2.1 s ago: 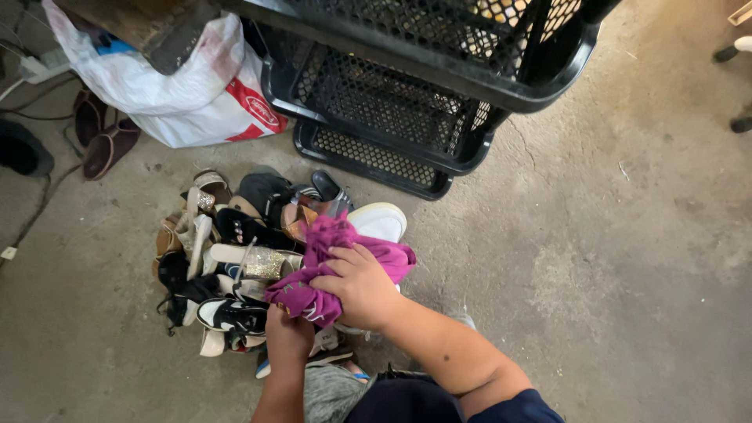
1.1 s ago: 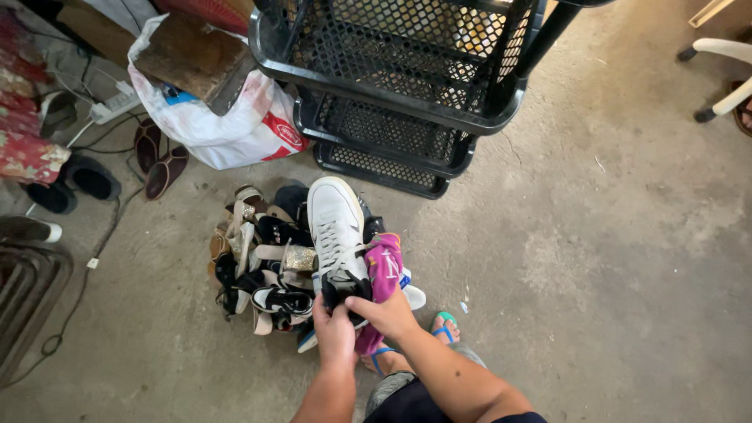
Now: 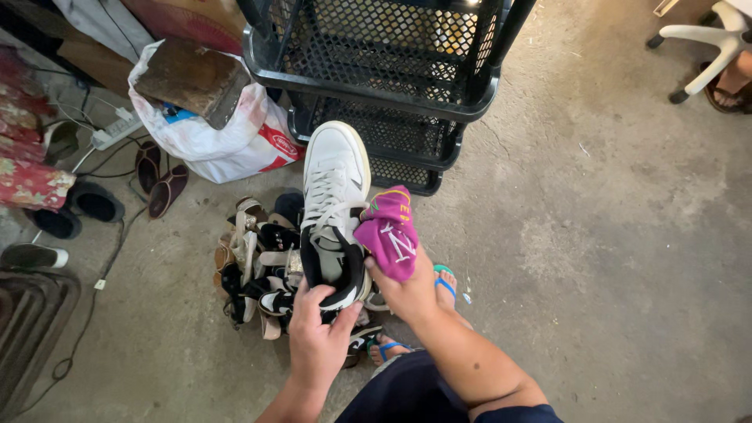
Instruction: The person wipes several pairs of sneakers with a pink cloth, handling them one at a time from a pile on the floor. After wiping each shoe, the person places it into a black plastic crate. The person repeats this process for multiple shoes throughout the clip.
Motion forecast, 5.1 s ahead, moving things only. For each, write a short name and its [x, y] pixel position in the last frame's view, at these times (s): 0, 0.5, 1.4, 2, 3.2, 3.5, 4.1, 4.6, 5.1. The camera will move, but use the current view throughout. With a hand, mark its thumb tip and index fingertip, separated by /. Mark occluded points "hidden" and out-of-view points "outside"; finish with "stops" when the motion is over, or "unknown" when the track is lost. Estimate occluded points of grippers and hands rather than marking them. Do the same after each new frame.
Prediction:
pink cloth with lettering: [389, 231] [417, 205] [541, 17] outside outside outside outside outside outside
white and black Nike sneaker: [335, 211] [335, 184] outside outside outside outside outside outside outside
left hand: [357, 303]/[331, 288] [348, 303]/[314, 283] [382, 78]/[341, 36] outside outside outside outside outside [295, 2]/outside
right hand: [370, 263]/[385, 234] [396, 238]/[415, 195] [510, 55]/[536, 24] outside outside outside outside outside [484, 1]/outside

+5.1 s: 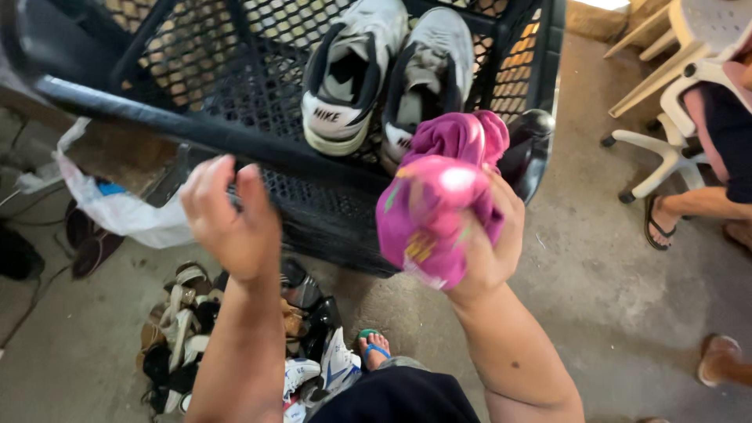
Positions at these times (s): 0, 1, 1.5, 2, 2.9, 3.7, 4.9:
pink cloth with lettering: [439, 200] [277, 382] [261, 422] [332, 381] [332, 378] [299, 372] [318, 351]
white and grey Fila sneaker with blue and red sole: hidden outside outside outside outside outside [271, 384]
left hand: [249, 166]/[228, 161] [213, 364]/[195, 343] [264, 411]/[279, 392] [274, 398]/[274, 386] outside [264, 402]/[262, 399] [304, 369]/[303, 367]
right hand: [451, 214]/[471, 186] [295, 400]/[281, 369] outside/[256, 412] [337, 408]/[333, 381] [331, 402]/[334, 381] [300, 392]/[298, 373] [321, 365]/[318, 350]

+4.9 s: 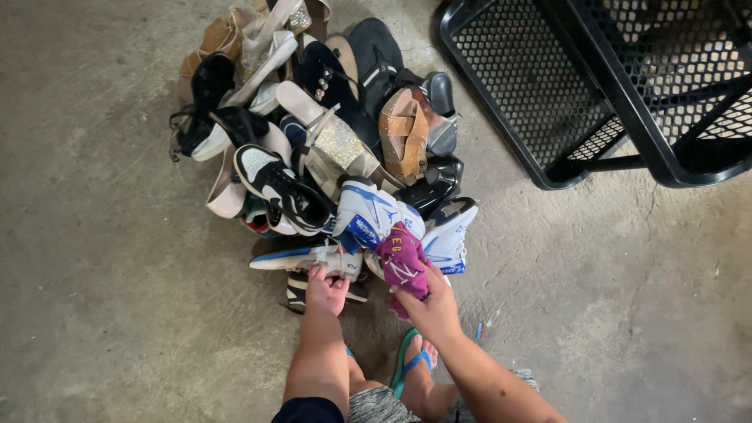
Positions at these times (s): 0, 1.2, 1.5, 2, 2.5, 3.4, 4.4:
pink cloth with lettering: [403, 264] [391, 253] [411, 257] [479, 283] [522, 328] [501, 289] [474, 288]
white and grey Fila sneaker with blue and red sole: [308, 261] [286, 333] hidden hidden hidden hidden hidden
left hand: [323, 263]/[321, 259] [285, 289]/[279, 274] [331, 298]/[329, 289] [436, 350]/[455, 313] outside [391, 326]/[381, 258] [375, 312]/[377, 275]
right hand: [396, 289]/[404, 264] [385, 288]/[395, 259] [397, 290]/[409, 261] [423, 328]/[432, 283] [450, 359]/[466, 286] [437, 334]/[464, 299] [416, 350]/[454, 315]

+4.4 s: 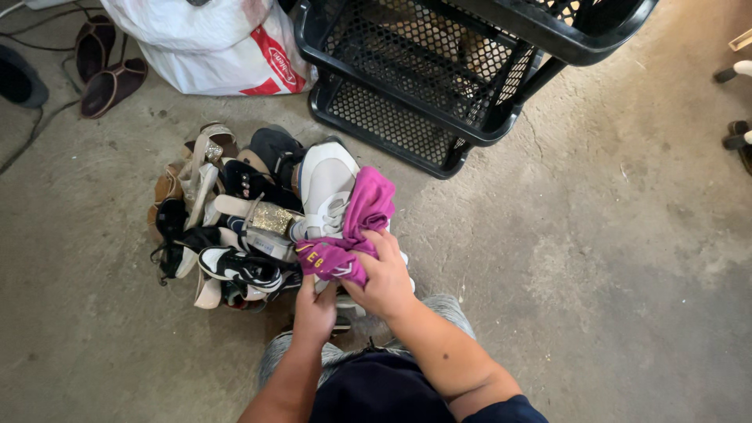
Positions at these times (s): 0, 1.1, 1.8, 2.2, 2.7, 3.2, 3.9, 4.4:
pink cloth with lettering: [353, 235] [381, 218] [371, 194] [378, 210] [362, 216] [358, 249] [362, 256] [387, 233]
white and grey Fila sneaker with blue and red sole: [329, 211] [347, 246] [356, 263] [331, 246] [330, 237] [311, 207] [258, 207] [280, 220]
left hand: [334, 278]/[329, 260] [337, 288]/[338, 271] [341, 306]/[344, 287] [326, 294]/[321, 273] [329, 291]/[326, 274] [319, 266]/[316, 249] [301, 254]/[288, 241] [329, 268]/[318, 251]
right hand: [343, 276]/[347, 251] [380, 239]/[387, 220] [372, 216]/[380, 186] [376, 229]/[382, 212] [351, 251]/[354, 217] [352, 285]/[352, 260] [340, 284]/[344, 259] [372, 254]/[382, 234]

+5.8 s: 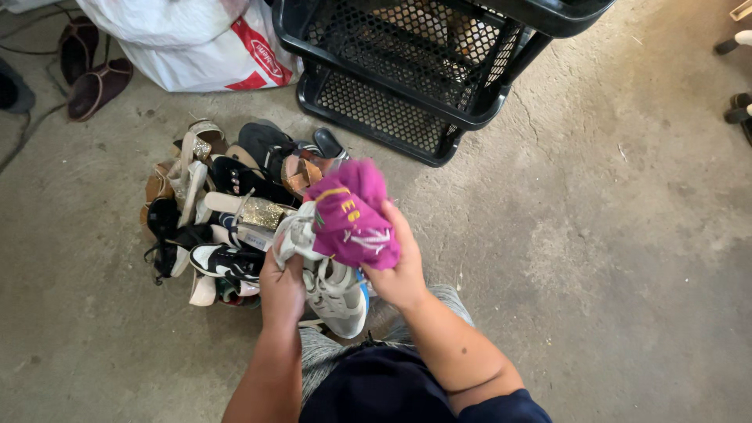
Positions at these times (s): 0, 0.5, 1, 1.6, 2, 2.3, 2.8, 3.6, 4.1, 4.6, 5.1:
pink cloth with lettering: [353, 216] [323, 226] [332, 243] [335, 263] [336, 246] [321, 251] [343, 240] [348, 248] [362, 237] [416, 201] [363, 228]
white and grey Fila sneaker with blue and red sole: [324, 268] [299, 260] [278, 245] [266, 234] [256, 237] [279, 229] [296, 242] [316, 255] [327, 246] [339, 232] [337, 202]
left hand: [300, 245]/[296, 228] [278, 249]/[280, 233] [253, 247]/[251, 228] [229, 235]/[226, 217] [235, 251]/[222, 236] [276, 256]/[252, 235] [309, 271]/[266, 248] [294, 281]/[288, 282] [286, 293]/[281, 282] [299, 295]/[285, 284] [330, 289]/[319, 280]
right hand: [361, 256]/[383, 207] [330, 280]/[324, 248] [336, 286]/[337, 236] [334, 296]/[333, 266] [308, 290]/[316, 250] [304, 269]/[326, 216] [329, 252]/[337, 228] [340, 261]/[332, 239] [358, 258]/[360, 227] [405, 215]/[430, 191] [343, 261]/[363, 219]

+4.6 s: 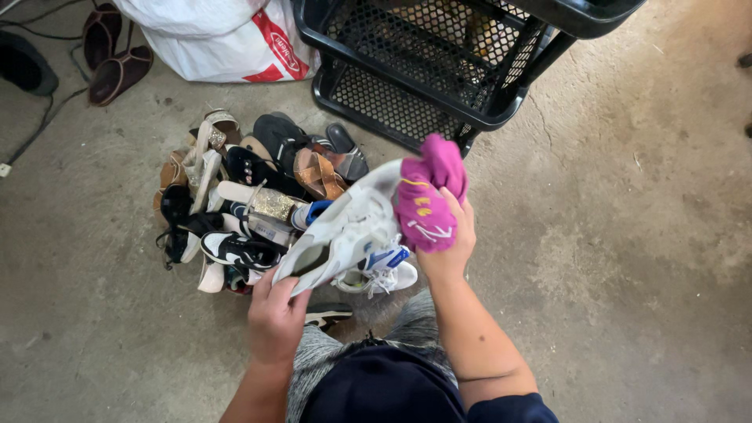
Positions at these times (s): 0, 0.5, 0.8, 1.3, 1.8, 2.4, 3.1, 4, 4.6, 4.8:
pink cloth with lettering: [429, 197] [374, 222] [363, 242] [415, 198] [321, 255] [393, 214] [379, 240] [385, 226] [383, 223] [372, 229]
white and grey Fila sneaker with blue and red sole: [350, 226] [349, 195] [350, 189] [327, 242] [348, 258] [328, 254] [323, 198] [342, 196] [334, 206] [324, 207]
left hand: [308, 286]/[294, 275] [339, 282]/[328, 272] [336, 280]/[326, 269] [290, 283]/[283, 287] [314, 290]/[318, 279] [279, 285]/[278, 283] [297, 270]/[283, 263] [341, 287]/[335, 278] [327, 316]/[320, 312] [330, 272]/[327, 268]
right hand: [417, 211]/[444, 188] [353, 255]/[374, 214] [343, 275]/[357, 235] [387, 224]/[401, 200] [321, 282]/[310, 252] [390, 224]/[394, 208] [375, 238]/[377, 226] [353, 250]/[356, 230] [367, 243]/[373, 225] [358, 253]/[364, 233]

